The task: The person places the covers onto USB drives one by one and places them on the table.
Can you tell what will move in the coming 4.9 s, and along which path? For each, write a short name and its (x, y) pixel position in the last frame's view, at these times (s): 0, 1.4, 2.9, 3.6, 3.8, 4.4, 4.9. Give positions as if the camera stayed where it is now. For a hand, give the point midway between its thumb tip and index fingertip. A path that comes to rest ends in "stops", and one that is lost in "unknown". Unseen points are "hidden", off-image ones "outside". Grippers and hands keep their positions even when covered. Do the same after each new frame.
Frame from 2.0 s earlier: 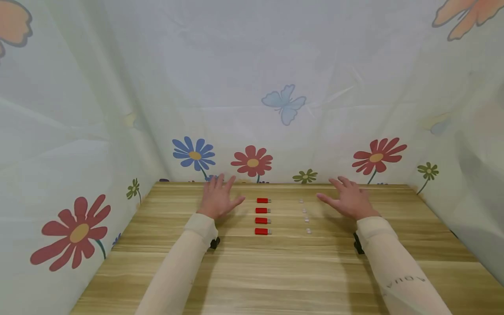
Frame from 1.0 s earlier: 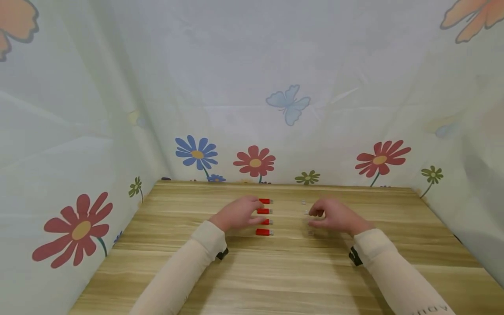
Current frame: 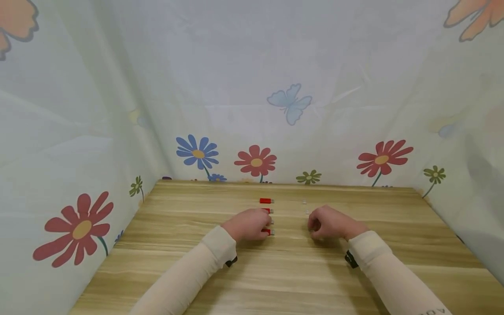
red USB drive: (266, 233) (266, 234) (270, 221) (272, 221) (273, 221) stops
clear plastic USB cap: (311, 233) hidden (306, 219) (300, 220) (298, 221) (294, 222) (290, 222)
left hand: (269, 229) (267, 233) (274, 223) (277, 221) stops
right hand: (314, 231) (318, 232) (309, 221) (301, 222) (300, 223) (295, 223) (293, 223)

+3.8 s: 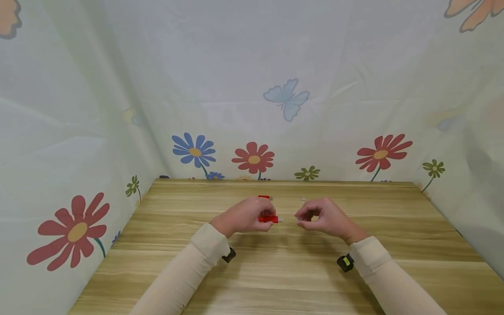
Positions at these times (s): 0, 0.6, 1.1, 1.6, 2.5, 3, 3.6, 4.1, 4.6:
clear plastic USB cap: (297, 218) (292, 219) (289, 219) (287, 220) (287, 221) (286, 222) stops
right hand: (298, 220) (294, 221) (291, 221) (291, 221) (289, 222) (288, 222) (286, 221) (287, 220) (282, 220)

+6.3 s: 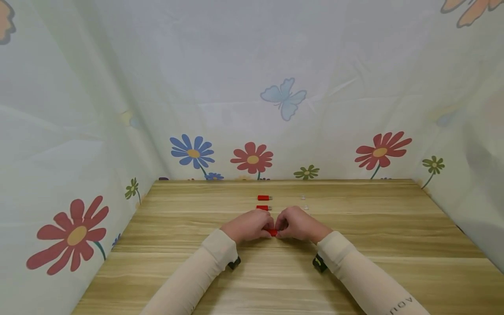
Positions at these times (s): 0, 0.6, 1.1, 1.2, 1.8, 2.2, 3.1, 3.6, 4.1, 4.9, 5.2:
left hand: (276, 233) (275, 233) (274, 233) (274, 231) (269, 217) (266, 219) (266, 219) (265, 220) (262, 221) (263, 218) (267, 216)
right hand: (280, 231) (280, 231) (281, 231) (282, 229) (302, 211) (308, 212) (311, 214) (313, 215) (312, 216) (311, 215) (305, 214)

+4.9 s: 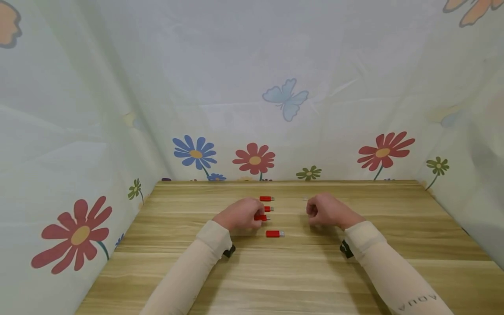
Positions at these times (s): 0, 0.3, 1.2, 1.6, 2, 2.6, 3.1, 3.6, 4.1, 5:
red USB drive: (262, 218) (265, 217) (274, 215) (275, 218) (276, 219) stops
clear plastic USB cap: hidden (304, 214) (298, 215) (295, 217) (291, 218) (288, 219) stops
left hand: (265, 218) (269, 217) (277, 216) (278, 218) (279, 219) stops
right hand: (313, 216) (307, 215) (300, 215) (297, 218) (294, 219) (290, 219) (290, 220) (289, 221) stops

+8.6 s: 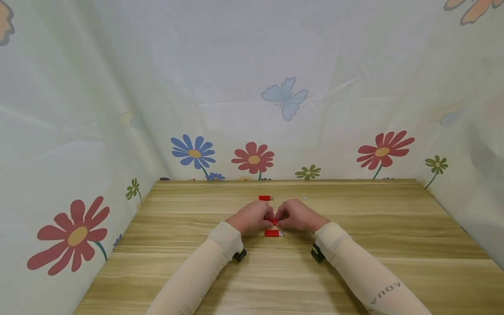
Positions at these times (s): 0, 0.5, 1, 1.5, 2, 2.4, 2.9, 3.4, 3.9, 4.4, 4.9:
left hand: (277, 223) (275, 224) (274, 224) (272, 217) (269, 205) (268, 208) (267, 210) (267, 211) (265, 212) (264, 209) (269, 208)
right hand: (279, 221) (280, 222) (280, 221) (284, 214) (302, 203) (307, 204) (310, 206) (311, 206) (309, 208) (306, 208) (302, 207)

